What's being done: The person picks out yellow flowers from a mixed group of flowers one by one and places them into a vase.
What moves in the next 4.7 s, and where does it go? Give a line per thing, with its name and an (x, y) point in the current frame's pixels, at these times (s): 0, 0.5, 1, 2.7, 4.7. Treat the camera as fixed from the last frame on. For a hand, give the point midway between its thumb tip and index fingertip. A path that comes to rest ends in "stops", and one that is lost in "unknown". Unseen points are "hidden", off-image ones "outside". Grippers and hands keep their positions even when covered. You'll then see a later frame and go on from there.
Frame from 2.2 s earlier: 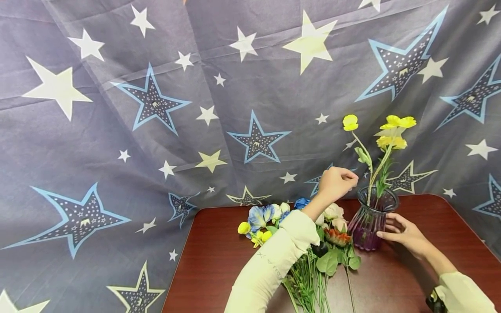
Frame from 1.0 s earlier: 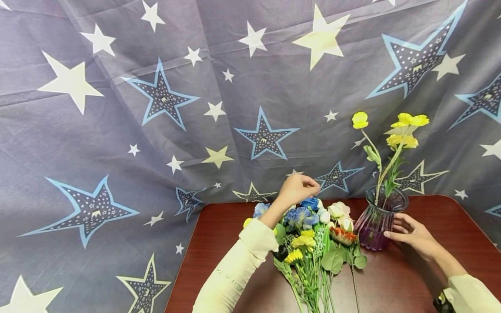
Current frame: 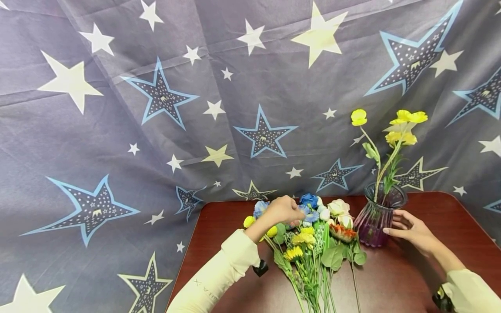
left hand: (294, 220) (296, 248) (296, 262) (298, 267) (313, 289)

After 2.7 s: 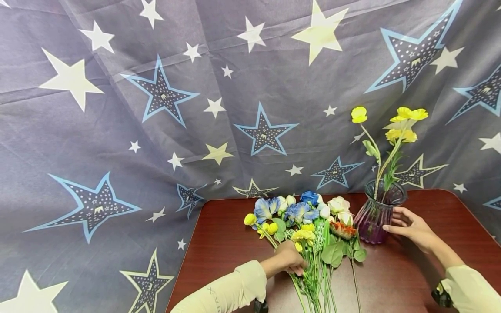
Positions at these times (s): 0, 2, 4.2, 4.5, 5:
yellow daisy with leafy stem: (305, 275) (301, 265) (300, 263) (299, 260) (299, 259)
left hand: (298, 264) (313, 285) (311, 292) (306, 287) (304, 285)

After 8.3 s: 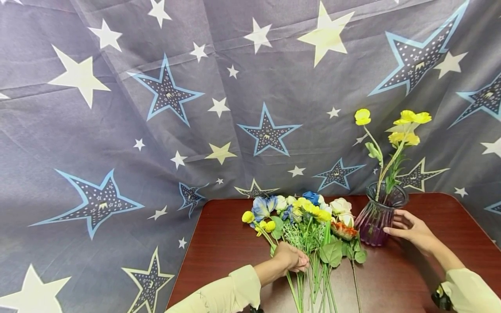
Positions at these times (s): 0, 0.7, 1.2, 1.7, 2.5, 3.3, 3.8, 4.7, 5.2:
yellow daisy with leafy stem: (301, 240) (302, 237) (299, 223) (300, 208) (308, 189) (331, 174) (348, 163) (366, 152) (374, 153)
left hand: (302, 258) (299, 251) (296, 237) (297, 222) (304, 205) (327, 192) (344, 182) (364, 171) (370, 172)

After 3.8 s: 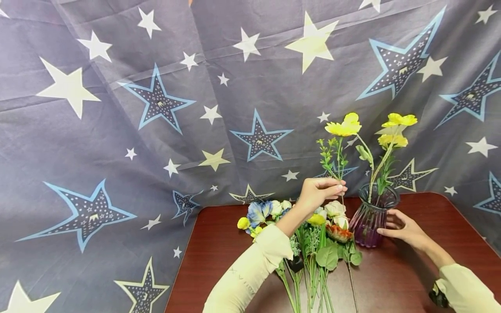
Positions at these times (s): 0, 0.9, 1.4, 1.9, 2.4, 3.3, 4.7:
yellow daisy with leafy stem: (339, 166) (356, 155) (364, 155) (367, 154) (372, 156) (373, 161) (374, 164)
left hand: (336, 184) (355, 173) (360, 174) (362, 173) (366, 173) (364, 177) (365, 180)

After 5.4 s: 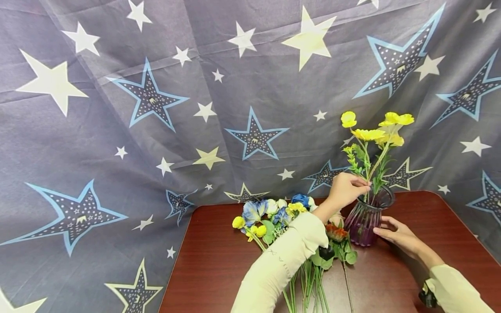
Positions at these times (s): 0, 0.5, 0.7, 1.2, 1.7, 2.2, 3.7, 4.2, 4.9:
yellow daisy with leafy stem: (366, 167) (371, 170) (371, 171) (369, 174) (369, 176) (368, 180) stops
left hand: (362, 185) (365, 188) (366, 187) (363, 186) (357, 183) (353, 183) (336, 189) (320, 203) (305, 220)

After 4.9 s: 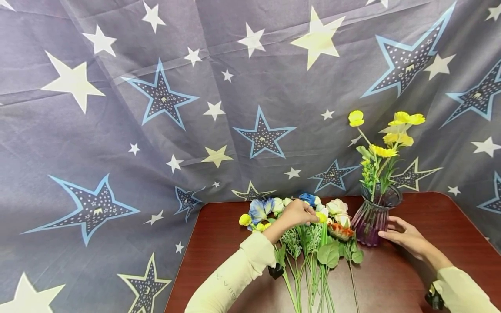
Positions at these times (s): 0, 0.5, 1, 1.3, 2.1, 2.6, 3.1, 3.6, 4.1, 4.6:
left hand: (311, 218) (308, 235) (303, 245) (304, 252) (306, 260) (305, 260) (304, 262) (304, 260) (305, 255) (305, 251)

